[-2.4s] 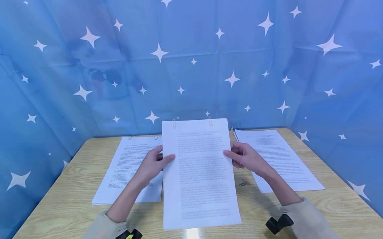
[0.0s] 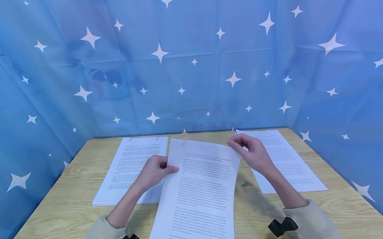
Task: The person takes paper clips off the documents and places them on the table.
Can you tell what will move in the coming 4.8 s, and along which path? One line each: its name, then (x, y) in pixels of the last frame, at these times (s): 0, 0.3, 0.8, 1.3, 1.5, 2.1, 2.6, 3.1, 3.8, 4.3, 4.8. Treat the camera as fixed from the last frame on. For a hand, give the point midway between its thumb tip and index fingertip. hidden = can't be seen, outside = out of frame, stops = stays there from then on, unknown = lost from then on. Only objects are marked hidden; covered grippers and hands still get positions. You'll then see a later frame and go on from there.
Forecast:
yellow paper clip: (226, 146) (232, 139) (239, 145) (245, 159) (246, 164) (248, 181) (250, 188) stops
right hand: (235, 144) (239, 140) (247, 143) (250, 158) (251, 165) (253, 178) (254, 186) (255, 181) (244, 160) (228, 149) (213, 143)

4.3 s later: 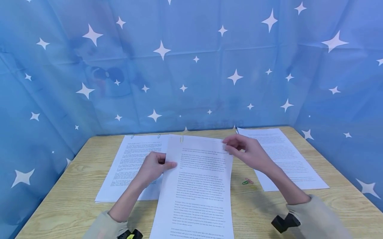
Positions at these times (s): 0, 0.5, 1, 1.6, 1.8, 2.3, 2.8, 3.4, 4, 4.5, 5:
yellow paper clip: (181, 139) (183, 139) (185, 141) (186, 144) (186, 145) (186, 145) (196, 142) (217, 147) (236, 160) (243, 175) (245, 183)
right hand: (230, 147) (215, 141) (198, 141) (192, 143) (193, 144) (193, 144) (203, 142) (223, 146) (240, 160) (249, 173) (251, 182)

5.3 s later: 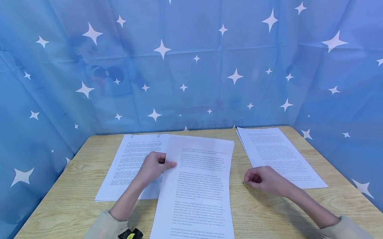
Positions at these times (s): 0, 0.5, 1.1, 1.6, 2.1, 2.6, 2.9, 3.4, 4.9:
stack of printed white pages: (195, 185) (195, 184) (197, 180) (197, 177) (202, 170) (206, 163) stops
left hand: (180, 165) (179, 165) (177, 158) (177, 157) (178, 157) (181, 156) (182, 154) (185, 152) (183, 151)
right hand: (251, 184) (251, 174) (240, 161) (232, 165) (236, 161) (238, 154) (236, 152) stops

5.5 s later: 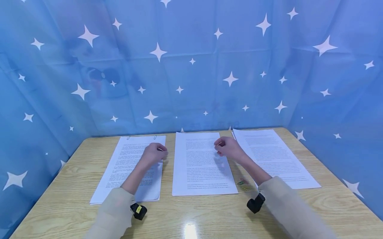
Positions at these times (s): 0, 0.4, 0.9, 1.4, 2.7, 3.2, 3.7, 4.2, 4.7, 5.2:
stack of printed white pages: (131, 168) (131, 168) (131, 168) (131, 168) (134, 171) (134, 168) (136, 167) (144, 166) (160, 165) (177, 164)
green paper clip: (155, 137) (155, 137) (155, 137) (155, 137) (156, 140) (153, 130) (157, 128) (162, 123) (177, 120) (192, 119)
left hand: (171, 153) (160, 156) (143, 157) (128, 158) (114, 163) (114, 163) (116, 161) (127, 156) (142, 157) (157, 158)
right hand: (221, 146) (205, 148) (188, 155) (179, 160) (165, 163) (167, 161) (169, 157) (177, 155) (193, 155) (212, 156)

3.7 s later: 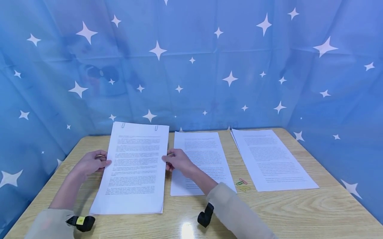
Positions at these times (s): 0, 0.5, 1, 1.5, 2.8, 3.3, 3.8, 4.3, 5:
stack of printed white pages: (134, 167) (143, 166) (159, 165) (176, 164) (198, 167) (198, 172) (199, 177) (199, 179) (197, 180)
green paper clip: (156, 127) (161, 122) (176, 119) (191, 118) (216, 122) (222, 131) (229, 140) (230, 141) (241, 133)
left hand: (114, 160) (125, 155) (140, 157) (156, 157) (176, 161) (177, 162) (178, 165) stops
right hand: (167, 157) (176, 155) (192, 155) (211, 156) (230, 147) (236, 139) (237, 138) (238, 139) (250, 131)

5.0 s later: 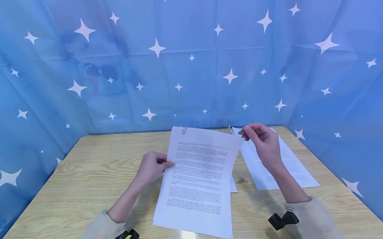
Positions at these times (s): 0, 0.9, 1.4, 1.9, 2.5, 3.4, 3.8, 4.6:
green paper clip: (241, 132) (241, 150) (243, 164) (245, 171) (245, 182) (250, 189) stops
right hand: (250, 129) (248, 149) (248, 162) (250, 169) (250, 179) (251, 178) (249, 164) (233, 138)

